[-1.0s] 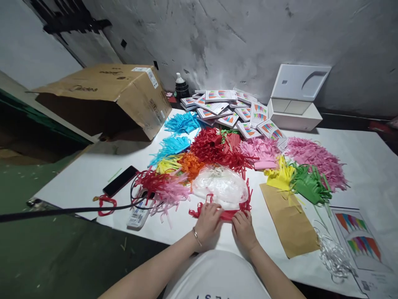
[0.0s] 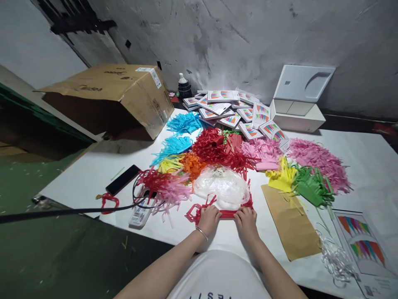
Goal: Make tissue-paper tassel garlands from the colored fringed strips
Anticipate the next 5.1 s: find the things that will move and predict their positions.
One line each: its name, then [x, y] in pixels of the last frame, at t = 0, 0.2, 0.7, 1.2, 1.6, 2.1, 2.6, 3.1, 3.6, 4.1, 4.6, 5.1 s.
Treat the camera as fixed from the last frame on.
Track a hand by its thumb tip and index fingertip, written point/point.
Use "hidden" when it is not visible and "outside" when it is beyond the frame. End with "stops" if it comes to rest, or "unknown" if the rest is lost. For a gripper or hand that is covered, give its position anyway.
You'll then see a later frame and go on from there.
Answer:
red fringed tissue tassel: [227, 214] [227, 214] [225, 212] [223, 216] [224, 217] [224, 215] [222, 215] [222, 217] [225, 217] [223, 216] [223, 227] [228, 224]
left hand: [220, 213]/[219, 217] [220, 212]/[219, 215] [220, 207]/[218, 209] [221, 217]/[223, 218] [217, 218]/[218, 221] [216, 211]/[215, 212] [216, 210]/[216, 210] [220, 217]/[220, 219] [219, 214]/[220, 216] [222, 215]/[222, 219] [230, 218]/[229, 222] [232, 212]/[229, 215]
right hand: [237, 213]/[235, 216] [236, 212]/[235, 215] [231, 214]/[230, 213] [229, 218]/[227, 217] [232, 216]/[231, 219] [233, 214]/[233, 216] [229, 217]/[226, 219] [226, 218]/[225, 220] [235, 215]/[232, 217] [229, 217]/[226, 219] [233, 219]/[228, 218] [231, 217]/[228, 210]

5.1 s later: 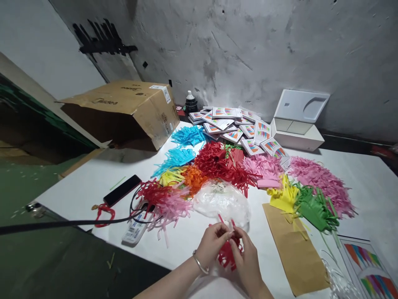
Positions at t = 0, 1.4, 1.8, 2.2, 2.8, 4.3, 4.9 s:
red fringed tissue tassel: [229, 248] [227, 250] [228, 236] [226, 235] [227, 251] [196, 230] [182, 216]
left hand: [233, 233]/[230, 237] [220, 204]/[223, 205] [225, 206]/[224, 206] [225, 213]/[224, 211] [230, 234]/[230, 232] [174, 211]/[183, 206] [193, 179]/[196, 176]
right hand: [233, 240]/[230, 231] [230, 216]/[227, 222] [230, 211]/[227, 215] [229, 221]/[226, 227] [232, 238]/[229, 246] [209, 222]/[206, 216] [221, 159]/[223, 153]

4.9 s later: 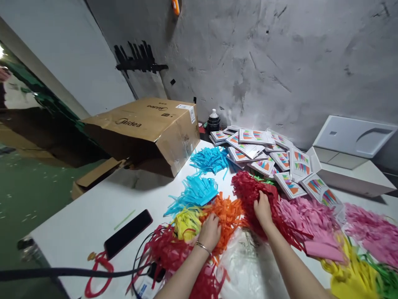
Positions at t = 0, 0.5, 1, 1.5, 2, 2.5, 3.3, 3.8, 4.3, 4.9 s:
stack of orange fringed tissue: [224, 216] [222, 208] [225, 234] outside outside outside outside outside outside outside
left hand: [220, 227]/[223, 221] [217, 204]/[217, 203] [223, 241]/[222, 234] outside outside outside outside outside outside outside
right hand: [256, 200]/[256, 190] [246, 217]/[243, 212] [239, 255]/[235, 239] outside outside/[278, 293] [248, 237]/[250, 230] outside outside outside outside

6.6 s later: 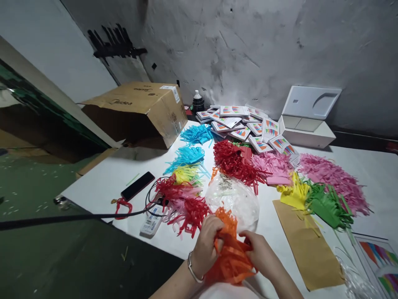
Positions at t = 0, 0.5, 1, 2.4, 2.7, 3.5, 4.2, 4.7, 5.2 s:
stack of orange fringed tissue: [228, 245] [208, 177] [206, 157] stops
orange fringed tissue sheet: [238, 259] [263, 219] [250, 221] [286, 254] [295, 253] [260, 247] [258, 244] [250, 243] [257, 246]
left hand: [223, 236]/[227, 233] [191, 154]/[190, 156] [245, 221]/[249, 206] [287, 266]/[293, 260] [270, 251]/[273, 248] [245, 261]/[252, 249] [246, 264]/[252, 254] [246, 263]/[253, 253] [247, 258]/[252, 254]
right hand: [250, 251]/[238, 236] [285, 234]/[276, 229] [263, 230]/[253, 218] [301, 245]/[295, 231] [329, 265]/[319, 247] [286, 266]/[287, 250] [303, 261]/[304, 251] [254, 248]/[256, 233] [299, 253]/[296, 248]

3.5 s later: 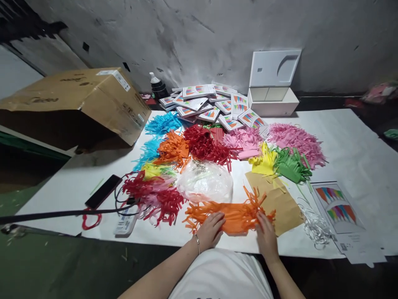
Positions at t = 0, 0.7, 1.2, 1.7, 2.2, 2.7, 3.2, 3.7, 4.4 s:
orange fringed tissue sheet: [233, 217] [231, 215] [225, 216] [230, 217] [229, 217] [228, 211] [228, 214] stops
left hand: [220, 232]/[226, 221] [221, 234]/[226, 225] [221, 233]/[227, 224] [222, 229]/[226, 224] [221, 224]/[226, 224] [219, 205]/[219, 210] [221, 210]/[223, 204] [216, 209]/[218, 211] [218, 216]/[221, 209]
right hand: [255, 226]/[255, 213] [267, 218]/[269, 210] [228, 219]/[229, 206] [265, 213]/[264, 209] [239, 224]/[234, 222] [238, 203]/[238, 204] [233, 212]/[231, 213] [234, 207]/[234, 211] [230, 209]/[228, 209]

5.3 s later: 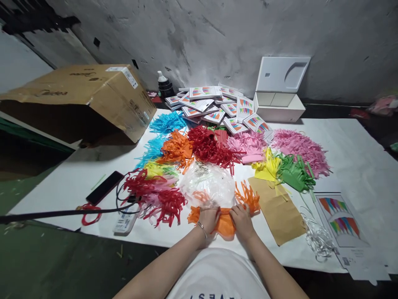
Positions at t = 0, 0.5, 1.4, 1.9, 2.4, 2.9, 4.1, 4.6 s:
orange fringed tissue sheet: [225, 218] [228, 218] [227, 219] [244, 211] [210, 205] [198, 199] [209, 195] [207, 190]
left hand: [220, 212]/[219, 214] [222, 215]/[222, 217] [225, 213]/[226, 214] [229, 227]/[231, 224] [209, 210]/[212, 213] [189, 201]/[189, 200] [204, 181]/[207, 184] [204, 178]/[206, 179]
right hand: [232, 212]/[230, 214] [235, 215]/[232, 217] [233, 213]/[229, 215] [280, 199]/[276, 195] [215, 216]/[203, 213] [190, 202]/[186, 200] [206, 190]/[205, 197] [208, 181]/[205, 185]

